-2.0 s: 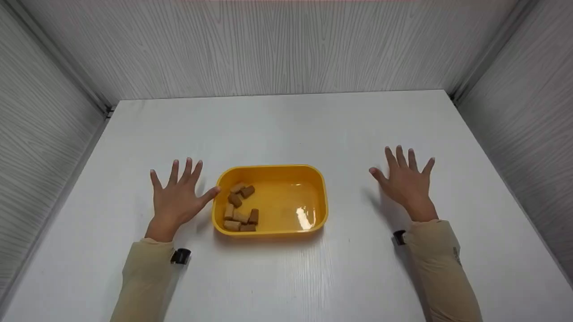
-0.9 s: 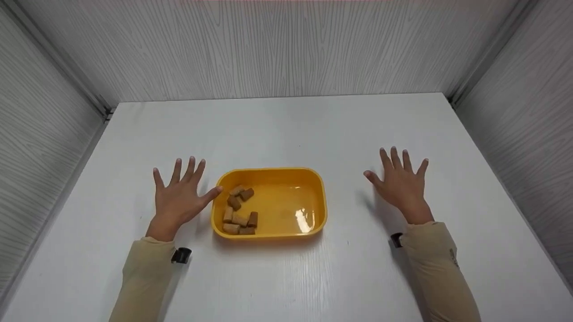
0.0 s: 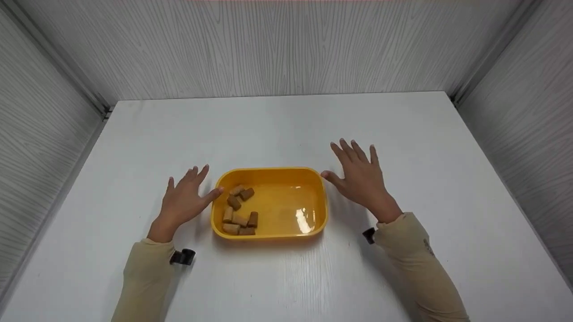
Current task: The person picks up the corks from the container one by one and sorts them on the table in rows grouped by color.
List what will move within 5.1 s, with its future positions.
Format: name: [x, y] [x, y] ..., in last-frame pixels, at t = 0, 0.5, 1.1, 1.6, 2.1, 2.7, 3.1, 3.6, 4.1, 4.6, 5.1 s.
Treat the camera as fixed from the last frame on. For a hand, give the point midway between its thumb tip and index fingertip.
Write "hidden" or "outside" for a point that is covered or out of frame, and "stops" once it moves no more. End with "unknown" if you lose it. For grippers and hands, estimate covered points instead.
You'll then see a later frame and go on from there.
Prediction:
dark brown cork: [252, 219] [252, 219] [252, 219] [252, 219] [253, 219] [254, 217] [262, 202] [288, 175] [322, 165] [342, 171] [340, 182]
left hand: [211, 173] [212, 178] [213, 182] stops
right hand: [323, 154] [280, 169] [254, 193] [250, 207] [252, 217] [254, 215] [262, 198] [289, 174] [321, 163] [340, 169] [341, 176]

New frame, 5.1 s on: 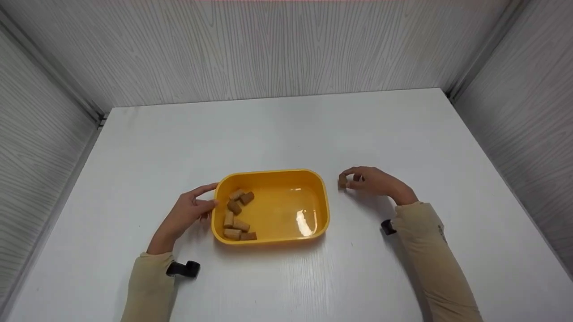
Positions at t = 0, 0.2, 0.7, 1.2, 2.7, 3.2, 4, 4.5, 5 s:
right hand: [341, 176] [341, 177] [342, 177] [343, 171] [262, 189] [245, 207] [240, 215] [238, 218] [235, 211]

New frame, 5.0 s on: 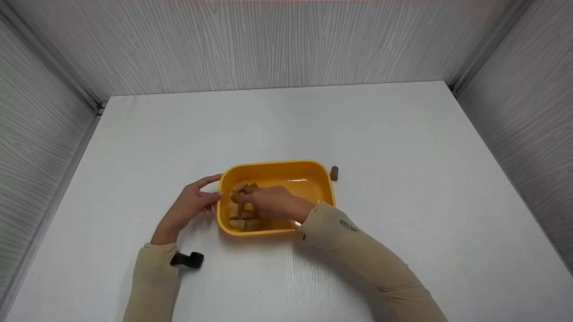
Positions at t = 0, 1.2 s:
light tan cork: [247, 214] [261, 191]
right hand: [237, 202] [260, 187]

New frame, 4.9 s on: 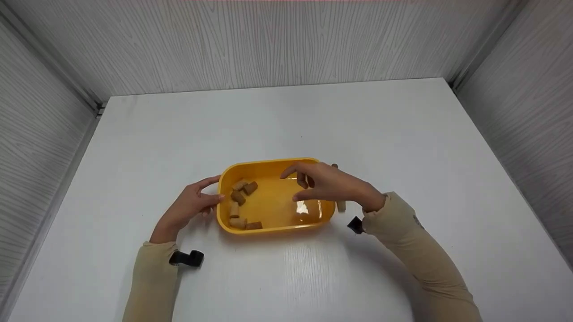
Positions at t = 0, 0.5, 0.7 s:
right hand: [283, 186] [258, 198] unknown

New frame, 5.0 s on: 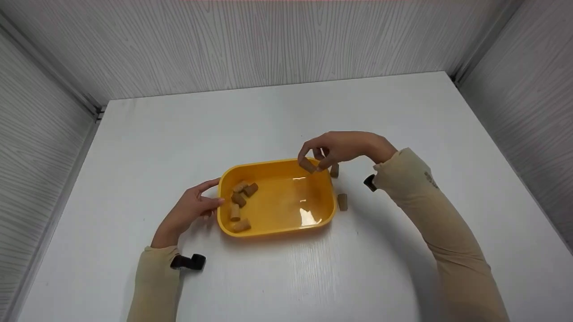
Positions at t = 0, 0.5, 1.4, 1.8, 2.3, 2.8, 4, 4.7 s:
dark brown cork: [307, 165] [337, 160] [356, 168] [355, 171] [356, 172] [354, 173] [353, 170] [355, 168]
right hand: [305, 163] [334, 159] [355, 165] [354, 166] [351, 170] [353, 171] [353, 169] [352, 166]

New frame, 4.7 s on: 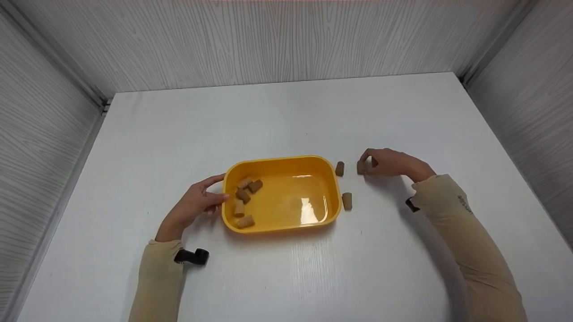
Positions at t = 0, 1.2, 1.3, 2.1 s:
right hand: [357, 165] [336, 149] [331, 149] [265, 160]

